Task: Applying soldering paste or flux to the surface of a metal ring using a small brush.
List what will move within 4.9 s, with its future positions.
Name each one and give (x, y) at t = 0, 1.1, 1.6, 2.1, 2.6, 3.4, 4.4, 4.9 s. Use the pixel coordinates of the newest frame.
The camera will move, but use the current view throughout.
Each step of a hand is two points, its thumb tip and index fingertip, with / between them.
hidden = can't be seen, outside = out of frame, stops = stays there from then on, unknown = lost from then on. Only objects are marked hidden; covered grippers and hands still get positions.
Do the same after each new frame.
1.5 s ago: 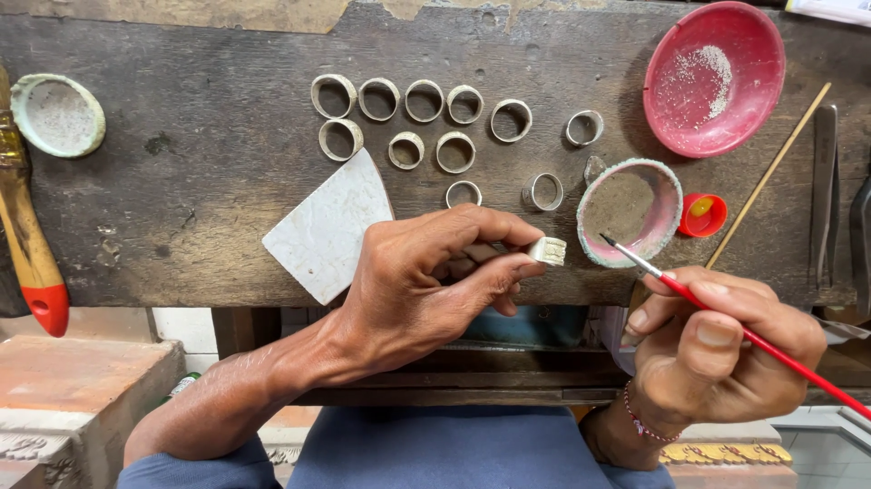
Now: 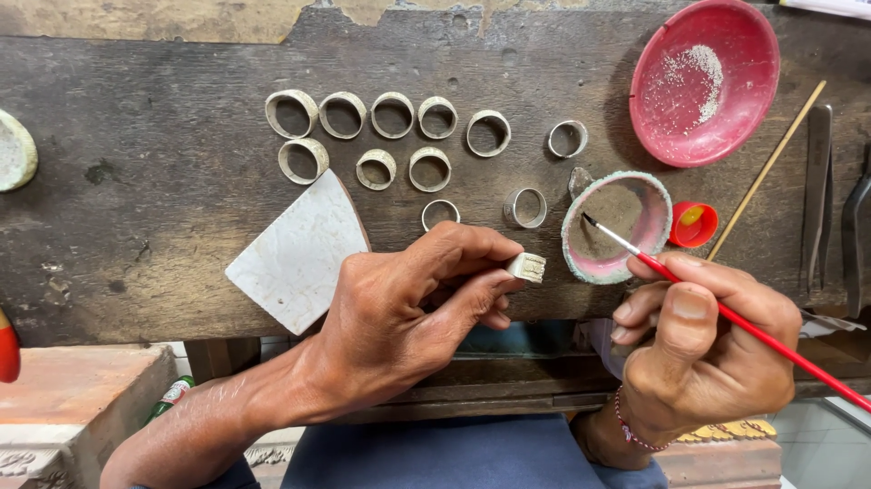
wide patterned silver ring: (528, 268) (526, 274) (526, 274) (527, 273) (530, 274) (557, 310) (550, 301) (549, 301)
thin red-handled brush: (728, 314) (699, 368) (697, 366) (697, 368) (700, 373) (654, 341) (636, 337) (644, 332)
left hand: (513, 287)/(514, 263) (513, 286)/(510, 267) (512, 286)/(511, 273) (512, 289)/(510, 271) (511, 293)/(514, 277) (532, 326)/(538, 295) (533, 321)/(547, 277) (528, 322)/(534, 283)
right hand: (699, 276)/(684, 264) (670, 348)/(667, 332) (670, 345)/(666, 330) (668, 346)/(665, 331) (676, 349)/(674, 341) (582, 343)/(631, 296) (573, 317)/(604, 291) (582, 322)/(620, 292)

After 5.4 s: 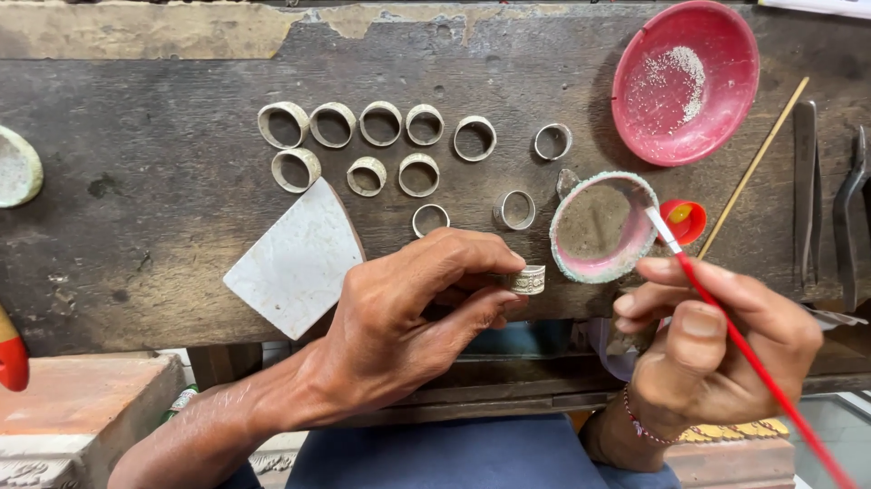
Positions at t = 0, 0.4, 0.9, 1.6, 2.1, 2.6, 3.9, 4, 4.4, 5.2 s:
thin red-handled brush: (728, 326) (715, 312) (709, 309) (718, 342) (697, 382) (696, 382) (693, 380) (694, 380) (694, 381) (707, 378)
right hand: (708, 296)/(714, 271) (686, 282)/(682, 264) (673, 275)/(666, 258) (706, 331)/(697, 311) (656, 339)/(657, 337) (654, 342)/(652, 333) (652, 342)/(648, 332) (651, 341)/(650, 333) (652, 346)/(652, 335) (676, 353)/(672, 336)

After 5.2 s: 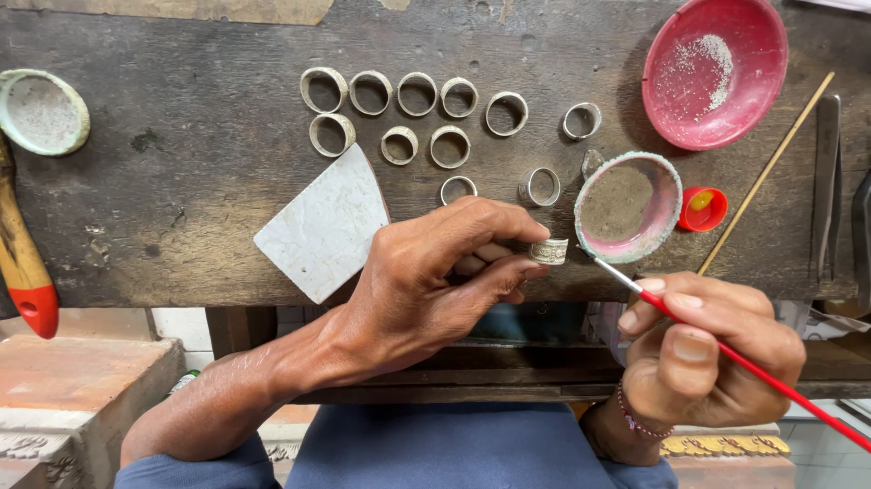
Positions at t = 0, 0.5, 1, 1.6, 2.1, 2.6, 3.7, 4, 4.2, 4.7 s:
thin red-handled brush: (724, 349) (761, 318) (741, 314) (749, 319) (727, 353) (727, 360) (726, 360) (723, 360) stops
right hand: (695, 323)/(690, 310) (710, 275)/(715, 265) (691, 258)/(692, 254) (702, 274)/(704, 270) (688, 316)/(691, 310) (676, 313)/(676, 308) (675, 310)/(671, 305) (672, 313)/(674, 309) (670, 311)/(669, 307) (668, 310)/(667, 307)

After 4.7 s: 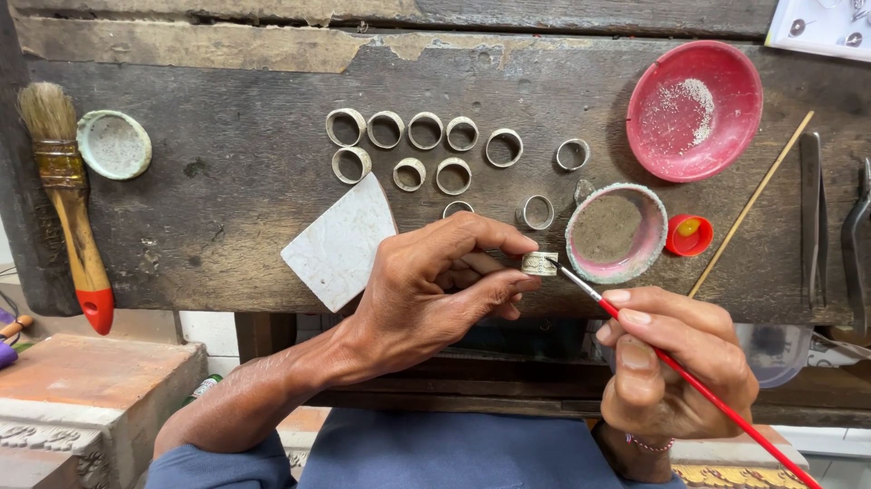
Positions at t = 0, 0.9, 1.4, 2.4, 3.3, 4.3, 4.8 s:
thin red-handled brush: (686, 376) (688, 376) (735, 343) (713, 342) (706, 377) stops
right hand: (643, 330)/(642, 326) (647, 334)/(648, 329) (683, 289)/(687, 283) (664, 280)/(661, 275) (658, 335)/(664, 331) (652, 334)/(654, 327) (650, 332)/(649, 326)

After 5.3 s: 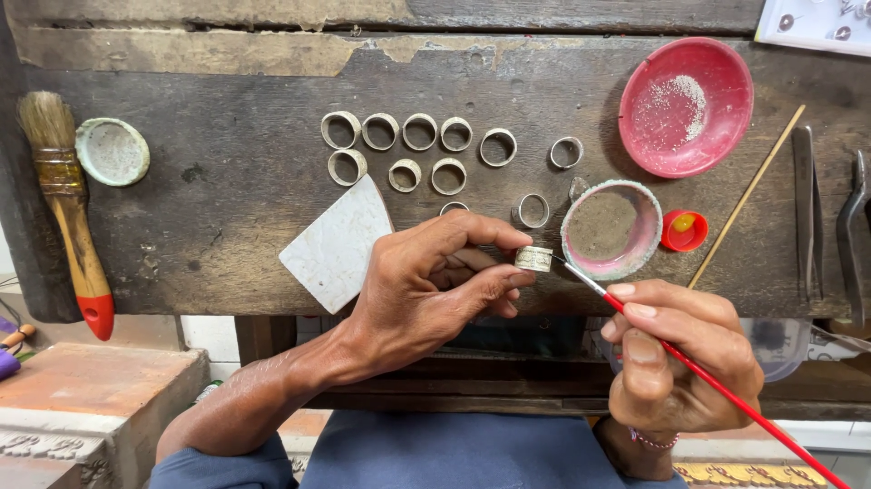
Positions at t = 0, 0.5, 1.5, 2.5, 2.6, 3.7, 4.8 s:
thin red-handled brush: (697, 371) (701, 369) (753, 354) (720, 332) (720, 331) (716, 370) (705, 367)
right hand: (649, 325)/(645, 319) (655, 332)/(652, 324) (692, 302)/(696, 290) (664, 275)/(667, 267) (664, 277)/(668, 268) (663, 328)/(666, 323) (659, 324)/(658, 321)

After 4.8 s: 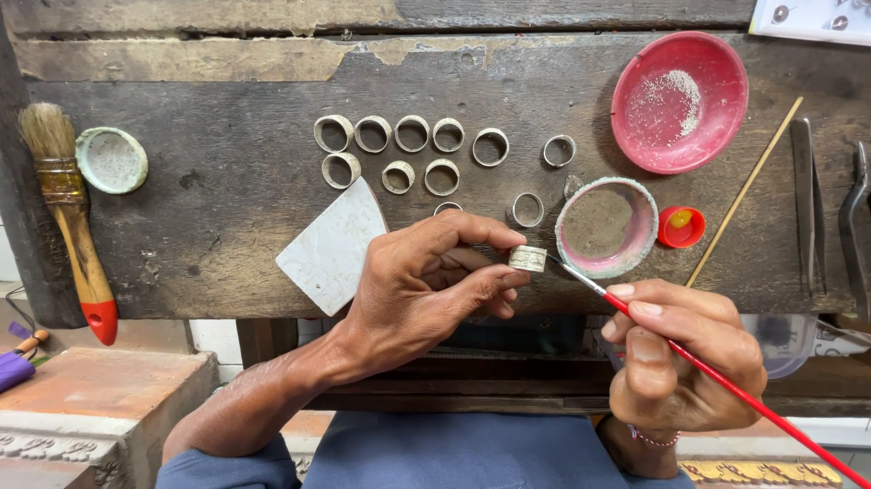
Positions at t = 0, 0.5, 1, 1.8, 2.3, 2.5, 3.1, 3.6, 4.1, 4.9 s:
thin red-handled brush: (700, 365) (706, 361) (709, 328) (720, 335) (706, 372) (702, 374) (696, 374) stops
right hand: (652, 322)/(652, 319) (660, 321)/(662, 317) (659, 274)/(666, 273) (672, 304)/(679, 292) (656, 335)/(667, 328) (650, 334)/(657, 328) (642, 329)/(646, 327) (639, 332)/(645, 324) (639, 333)/(646, 327) (644, 334)/(653, 326)

